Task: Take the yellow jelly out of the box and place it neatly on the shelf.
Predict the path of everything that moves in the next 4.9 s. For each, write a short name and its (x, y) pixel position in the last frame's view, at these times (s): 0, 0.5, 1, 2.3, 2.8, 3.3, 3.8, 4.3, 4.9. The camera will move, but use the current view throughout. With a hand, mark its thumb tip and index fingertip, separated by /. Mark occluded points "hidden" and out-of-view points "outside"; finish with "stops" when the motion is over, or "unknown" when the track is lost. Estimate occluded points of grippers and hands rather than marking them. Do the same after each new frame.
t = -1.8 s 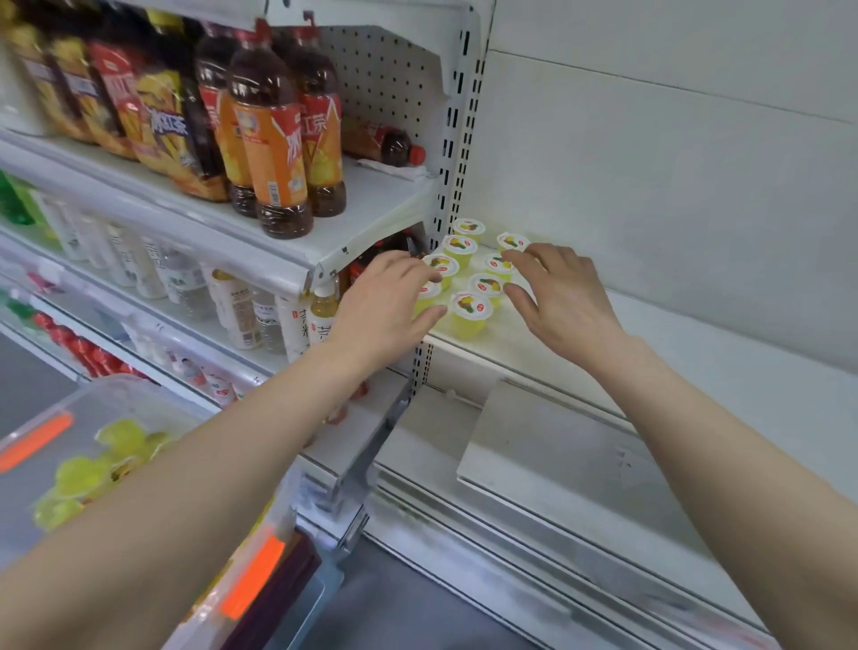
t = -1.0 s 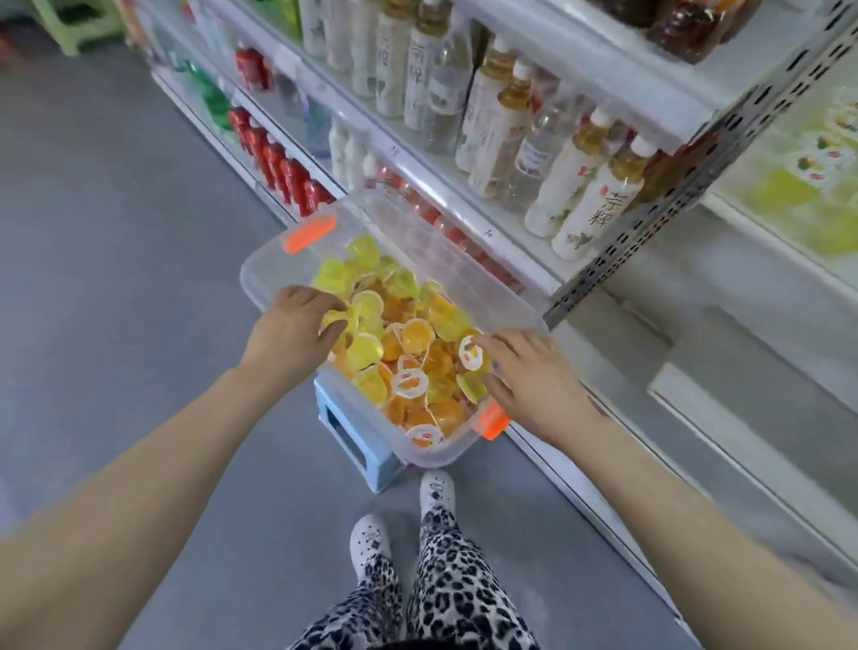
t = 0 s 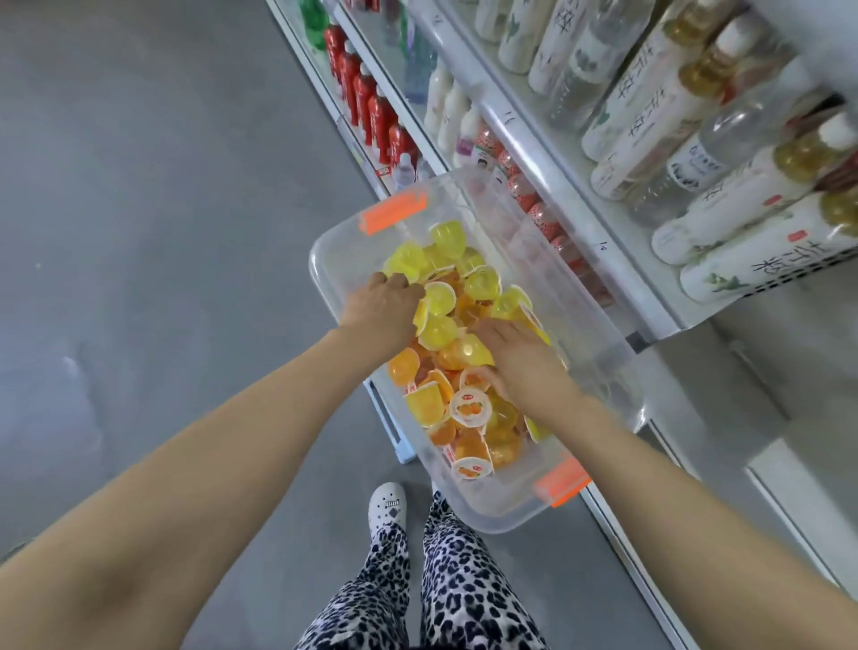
yellow jelly cup: (469, 351) (541, 370) (754, 454) outside outside outside stops
yellow jelly cup: hidden hidden (588, 386) outside outside outside outside outside outside
left hand: (408, 319)/(418, 288) (409, 329)/(411, 295) (591, 428)/(598, 371) outside outside outside outside outside outside
right hand: (478, 380)/(474, 335) (527, 390)/(541, 343) (713, 458)/(761, 417) outside outside outside outside outside outside

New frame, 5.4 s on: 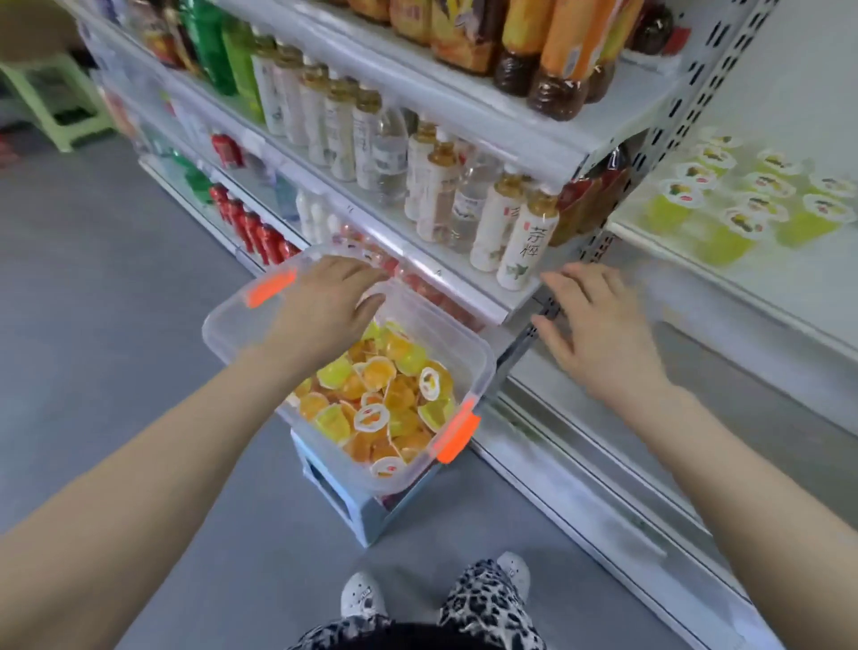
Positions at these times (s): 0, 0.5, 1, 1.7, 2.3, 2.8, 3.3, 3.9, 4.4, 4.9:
yellow jelly cup: hidden (322, 369) (325, 365) (399, 383) (410, 354) (556, 338) outside (801, 235) (794, 234) (794, 234)
yellow jelly cup: hidden hidden hidden hidden (328, 318) (455, 309) (764, 275) (806, 259) outside (855, 254)
left hand: (381, 295)/(377, 280) (283, 375)/(287, 392) (291, 378)/(294, 377) (333, 366)/(332, 332) (321, 346)/(340, 308) (470, 328)/(456, 293) (737, 304)/(738, 254) (774, 293)/(765, 242) (835, 285)/(819, 231) (839, 278)/(791, 220)
right hand: (540, 313)/(552, 280) (347, 380)/(342, 348) (332, 378)/(329, 356) (408, 392)/(393, 373) (400, 360)/(394, 334) (540, 346)/(565, 337) outside (794, 246)/(815, 235) outside outside

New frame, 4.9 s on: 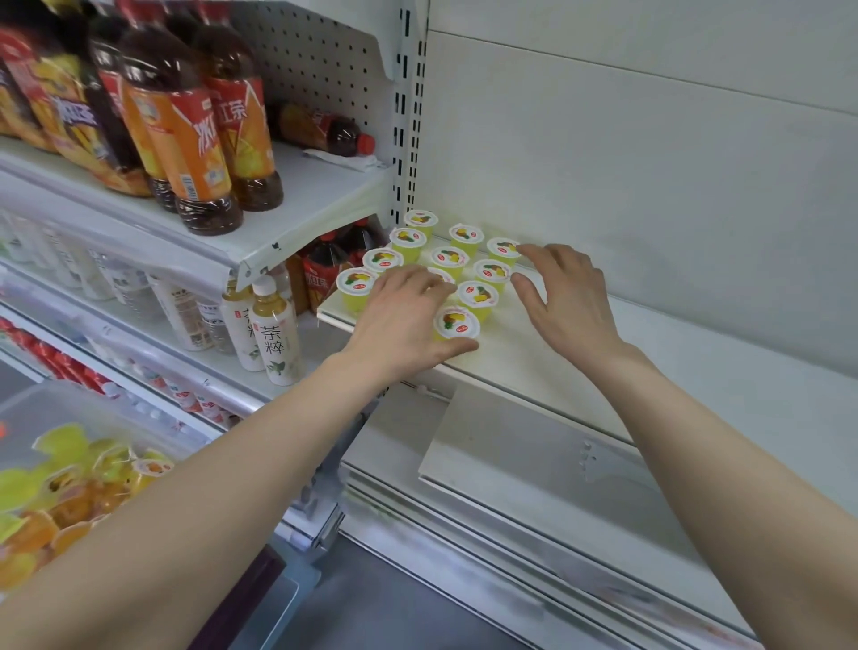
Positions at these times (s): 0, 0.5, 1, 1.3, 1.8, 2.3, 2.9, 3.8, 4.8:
yellow jelly cup: hidden hidden hidden hidden hidden hidden (88, 480) (283, 415) (553, 272)
yellow jelly cup: hidden hidden hidden hidden hidden hidden hidden (182, 438) (462, 257)
left hand: (474, 342)/(446, 291) (270, 353)/(264, 325) outside outside outside (38, 625)/(56, 580) (37, 609)/(51, 557) (198, 469)/(205, 412) (487, 277)/(472, 235)
right hand: (521, 275)/(523, 252) (376, 333)/(384, 294) (105, 517)/(117, 470) (73, 591)/(80, 550) (158, 484)/(140, 479) (129, 476)/(113, 467) (104, 489)/(98, 465) (267, 436)/(291, 395) (540, 282)/(553, 267)

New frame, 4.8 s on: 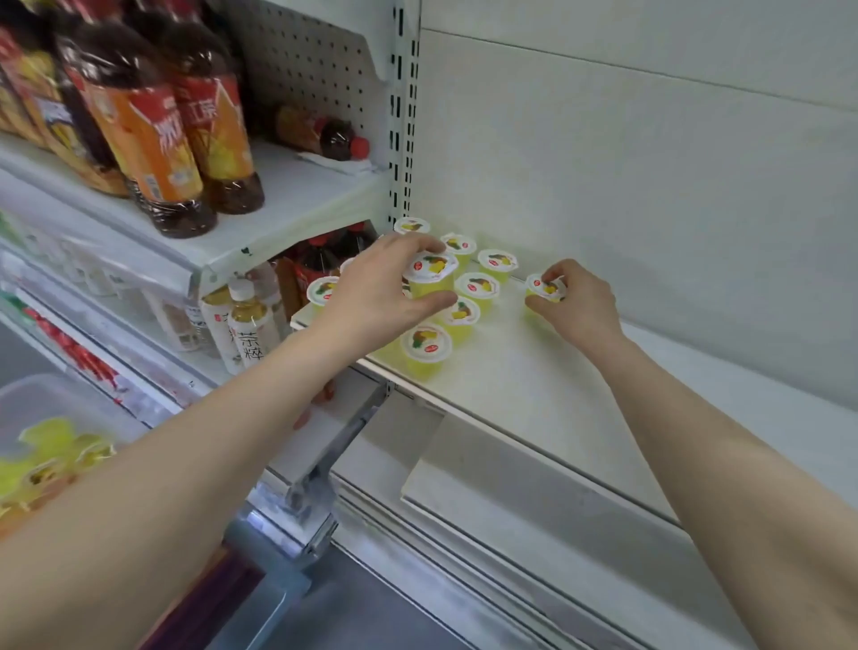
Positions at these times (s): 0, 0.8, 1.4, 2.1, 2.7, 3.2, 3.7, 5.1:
yellow jelly cup: (430, 271) (514, 296) (526, 322) hidden hidden hidden hidden (521, 315)
left hand: (456, 293)/(444, 247) (520, 312)/(529, 270) (532, 338)/(538, 298) (369, 326)/(372, 283) outside outside outside (46, 514)/(63, 448)
right hand: (529, 300)/(545, 283) (534, 305)/(542, 267) (574, 287)/(581, 267) (428, 298)/(445, 254) (47, 499)/(70, 448) (94, 457)/(77, 447) (88, 468)/(72, 456) (158, 495)/(183, 453)

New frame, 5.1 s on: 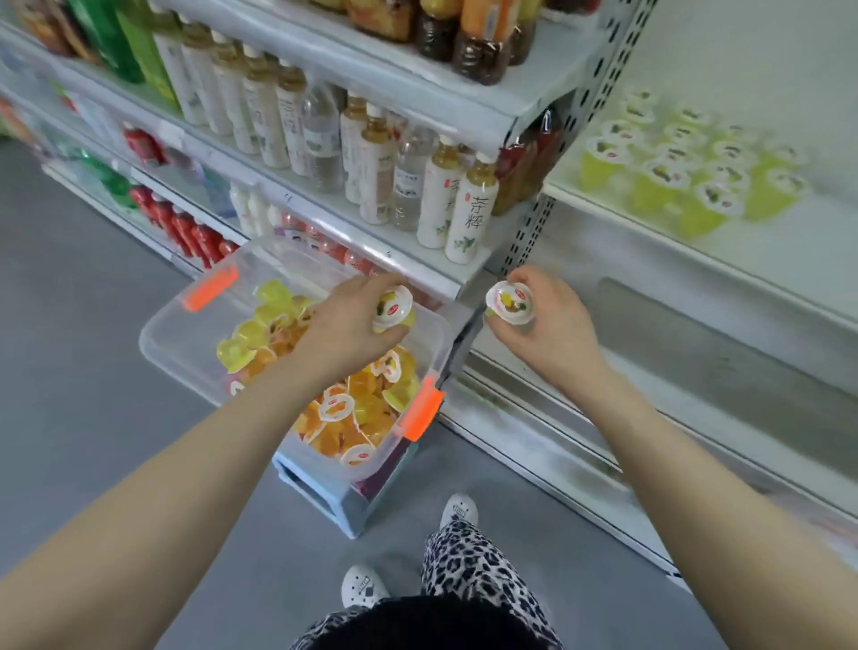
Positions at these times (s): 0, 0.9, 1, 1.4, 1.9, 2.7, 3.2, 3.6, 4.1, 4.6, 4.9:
yellow jelly cup: (509, 303) (806, 221) (793, 217) (780, 209) stops
yellow jelly cup: (393, 310) (673, 252) (679, 251) (712, 250) (789, 233) (768, 236) stops
left hand: (405, 328)/(401, 279) (692, 284)/(677, 228) (701, 284)/(683, 227) (734, 279)/(716, 224) (804, 261)/(786, 205) (819, 205)/(774, 170) (536, 226)/(511, 205) (324, 326)/(313, 325) (294, 373)/(290, 367) (284, 343)/(277, 323) (280, 309)/(277, 275)
right hand: (493, 319)/(509, 287) (792, 234)/(815, 214) (781, 231)/(800, 213) (773, 230)/(792, 214) (854, 205)/(833, 193) outside/(849, 159) (644, 220)/(646, 176) (433, 329)/(428, 297) (391, 341)/(362, 333) (378, 350)/(377, 350) (368, 345)/(361, 335)

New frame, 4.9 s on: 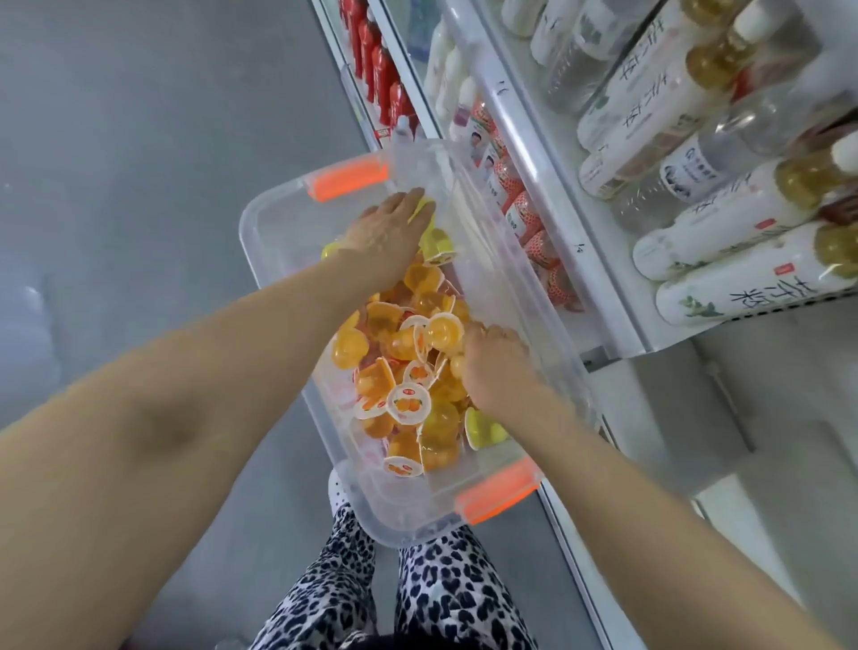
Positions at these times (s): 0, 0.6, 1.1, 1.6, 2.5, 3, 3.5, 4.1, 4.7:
yellow jelly cup: hidden (471, 366) (503, 382) outside outside outside outside outside hidden
yellow jelly cup: hidden hidden (402, 318) (594, 435) hidden hidden outside outside outside
left hand: (409, 243)/(427, 199) (389, 264)/(423, 242) (409, 344)/(405, 295) (594, 471)/(632, 401) outside outside outside outside outside
right hand: (480, 352)/(480, 328) (467, 380)/(471, 333) (479, 382)/(503, 352) (747, 559)/(812, 560) outside outside outside outside outside

